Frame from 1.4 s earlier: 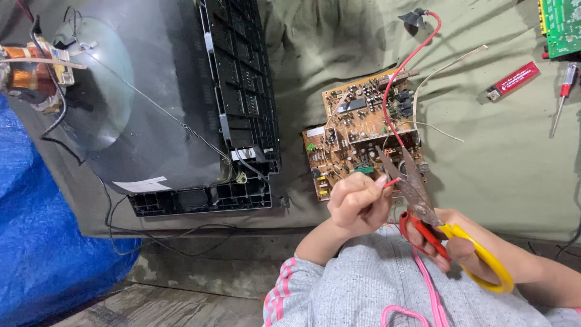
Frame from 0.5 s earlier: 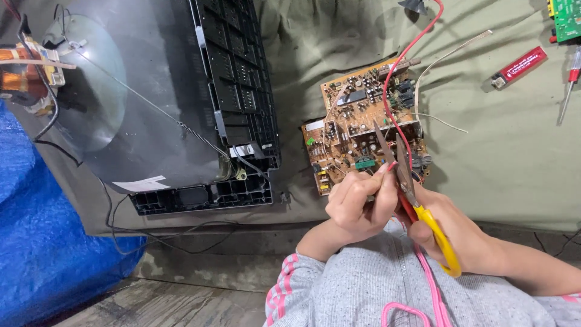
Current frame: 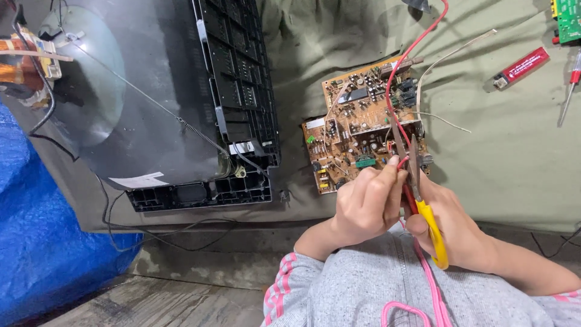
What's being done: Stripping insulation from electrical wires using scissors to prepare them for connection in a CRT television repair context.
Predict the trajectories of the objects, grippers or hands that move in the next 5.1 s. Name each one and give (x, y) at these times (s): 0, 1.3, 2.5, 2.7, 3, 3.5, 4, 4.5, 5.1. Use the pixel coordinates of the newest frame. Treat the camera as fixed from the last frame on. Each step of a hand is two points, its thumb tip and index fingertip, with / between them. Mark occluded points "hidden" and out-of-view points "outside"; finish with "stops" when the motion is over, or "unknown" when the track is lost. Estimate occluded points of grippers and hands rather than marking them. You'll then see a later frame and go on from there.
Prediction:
scissors with red and yellow handles: (415, 189) (427, 188) (561, 178) (562, 159) (573, 136) (502, 148) (453, 156) (447, 162) (548, 129)
thin red wire: (401, 163) (407, 164) (443, 177) (446, 176) (411, 173) (363, 176) (362, 190) (362, 184) (362, 175)
thick red cable with suction cup: (392, 74) (392, 74) (392, 74) (392, 74) (392, 74) (392, 74) (401, 84) (383, 77) (377, 93)
left hand: (404, 176)/(395, 162) (393, 181)/(402, 158) (436, 180)/(435, 169) (439, 180)/(436, 171) (397, 173)/(403, 168) (304, 165)/(310, 156) (311, 163)/(323, 168) (294, 147)/(310, 151) (294, 146)/(302, 140)
right hand: (421, 224)/(394, 192) (427, 224)/(410, 189) (459, 171)/(489, 183) (468, 169)/(502, 170) (482, 148)/(509, 152) (454, 152)/(444, 161) (413, 161)/(425, 170) (413, 164)/(428, 165) (482, 135)/(509, 134)

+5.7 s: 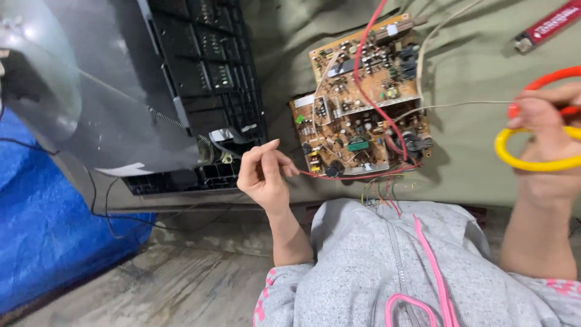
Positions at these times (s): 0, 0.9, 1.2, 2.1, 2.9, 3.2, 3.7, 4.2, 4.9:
scissors with red and yellow handles: (558, 123) (520, 128) (527, 134) (453, 127) (414, 145) (413, 146) (388, 139) (381, 150) (537, 84)
thin red wire: (336, 178) (318, 127) (306, 139) (390, 146) (371, 134) (368, 139) (366, 159) (351, 147) (386, 160)
thin white wire: (458, 104) (423, 116) (434, 106) hidden hidden hidden hidden hidden (443, 98)
left hand: (268, 152)/(277, 145) (284, 131)/(281, 142) (252, 139)/(255, 143) (336, 163)/(346, 159) (308, 204)/(304, 193) (272, 229)/(275, 209) (278, 225)/(290, 210) (275, 220)/(226, 178) (322, 107)/(347, 87)
right hand: (526, 93)/(522, 97) (454, 133)/(496, 120) (467, 127)/(500, 123) (374, 148)/(407, 130) (358, 170)/(384, 145) (355, 164)/(367, 166) (354, 170)/(373, 132) (341, 166)/(359, 157) (477, 116)/(482, 95)

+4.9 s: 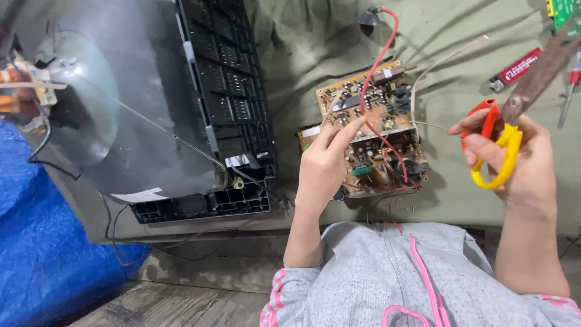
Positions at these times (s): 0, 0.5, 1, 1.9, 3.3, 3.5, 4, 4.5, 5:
scissors with red and yellow handles: (508, 116) (530, 131) (498, 119) (487, 116) (485, 144) (457, 173) (406, 179) (400, 182) (403, 186)
thin red wire: (390, 189) (390, 189) (390, 189) (394, 172) (343, 187) (351, 188) (359, 203) (362, 209) (350, 212)
thin white wire: (430, 125) (430, 125) (430, 125) hidden (382, 157) (386, 164) (377, 167) (373, 168) (371, 163)
left hand: (336, 137)/(359, 120) (359, 127)/(365, 96) (366, 172)/(380, 193) (447, 144)/(450, 130) (375, 151)/(380, 153) (383, 158)/(385, 157) (381, 170)/(378, 169) (382, 184)/(372, 180) (385, 186)/(375, 185)
right hand: (466, 141)/(467, 126) (483, 149)/(521, 132) (484, 148)/(520, 123) (470, 118)/(493, 109) (474, 140)/(486, 120) (443, 180)/(447, 153) (393, 191)/(396, 151) (389, 191)/(387, 159) (389, 188)/(384, 165)

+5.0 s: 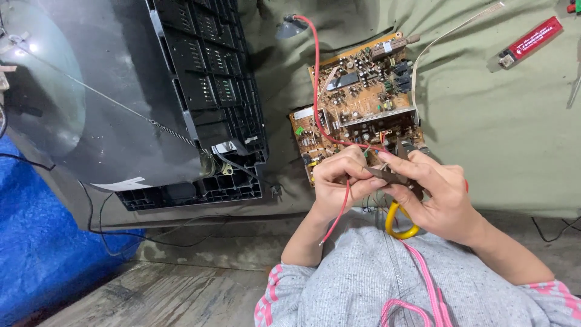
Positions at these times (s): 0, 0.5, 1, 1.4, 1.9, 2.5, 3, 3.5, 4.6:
thin red wire: (345, 202) (338, 199) (334, 197) (338, 194) (342, 195) (347, 198) (351, 201) (326, 198) (342, 199)
left hand: (383, 180)/(373, 178) (379, 178)/(368, 179) (379, 180)/(364, 181) (375, 171)/(366, 169) (371, 170)/(369, 167) (380, 184)/(375, 166) (379, 171)/(373, 167) (377, 174)/(368, 174) (368, 167)/(373, 161)
right hand: (388, 182)/(383, 157) (385, 182)/(381, 162) (385, 183)/(378, 164) (387, 176)/(382, 156) (379, 189)/(376, 156) (382, 179)/(381, 151) (379, 178)/(374, 147) (382, 179)/(375, 156) (385, 186)/(386, 147)

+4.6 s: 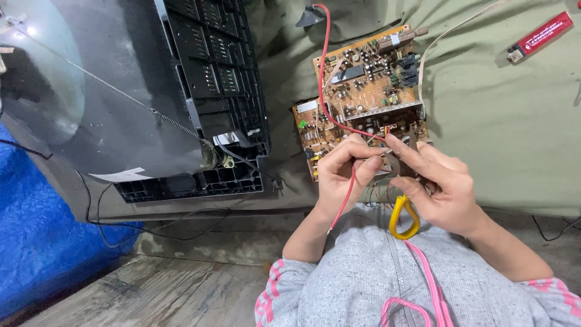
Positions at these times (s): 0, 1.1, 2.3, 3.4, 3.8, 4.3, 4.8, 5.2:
scissors with red and yellow handles: (404, 173) (399, 171) (423, 167) (441, 206) (407, 187) (401, 166) (396, 165) (451, 163)
thin red wire: (350, 191) (360, 198) (363, 201) (340, 198) (321, 189) (332, 189) (342, 188) (356, 195)
thin white wire: (371, 140) (368, 138) (374, 140) (366, 165) (353, 159) (358, 157) (360, 154) (359, 161)
left hand: (377, 159)/(382, 152) (386, 166)/(381, 160) (396, 170)/(394, 162) (397, 168)/(393, 170) (376, 148)/(369, 162) (381, 144)/(367, 163) (391, 163)/(384, 129) (371, 165)/(380, 150)
right hand: (393, 179)/(395, 138) (402, 169)/(394, 133) (450, 125)/(425, 123) (405, 143)/(361, 128) (443, 148)/(391, 138) (378, 169)/(406, 138) (390, 163)/(397, 128) (421, 170)/(455, 114)

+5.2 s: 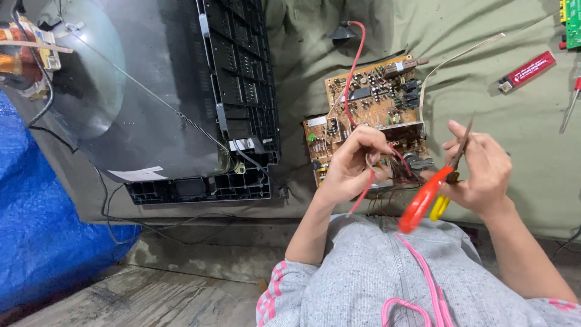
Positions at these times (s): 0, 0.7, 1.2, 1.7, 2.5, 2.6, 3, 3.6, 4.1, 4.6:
scissors with red and yellow handles: (448, 170) (446, 184) (409, 197) (405, 194) (401, 194) stops
thin red wire: (365, 191) (378, 174) (372, 180) (376, 188) (375, 189) (374, 189) (370, 190) (360, 210) (362, 187) (366, 190)
thin white wire: (369, 161) (396, 148) (385, 151) (388, 151) (391, 151) (392, 153) (390, 157) (390, 159) (385, 153) (388, 153)
left hand: (379, 163)/(386, 152) (384, 153)/(391, 151) (394, 165)/(392, 168) (399, 176)/(394, 182) (395, 185)/(384, 186) (394, 188)/(383, 188) (391, 190)/(380, 191) (391, 192)/(384, 192) (386, 172)/(385, 175) (390, 175)/(385, 182)
right hand: (421, 176)/(452, 127) (437, 195)/(421, 142) (397, 234)/(418, 143) (394, 214)/(399, 156) (393, 211)/(394, 168) (390, 211)/(392, 169) (390, 212)/(388, 171) (385, 206)/(389, 171) (389, 213)/(396, 161) (386, 213)/(392, 163)

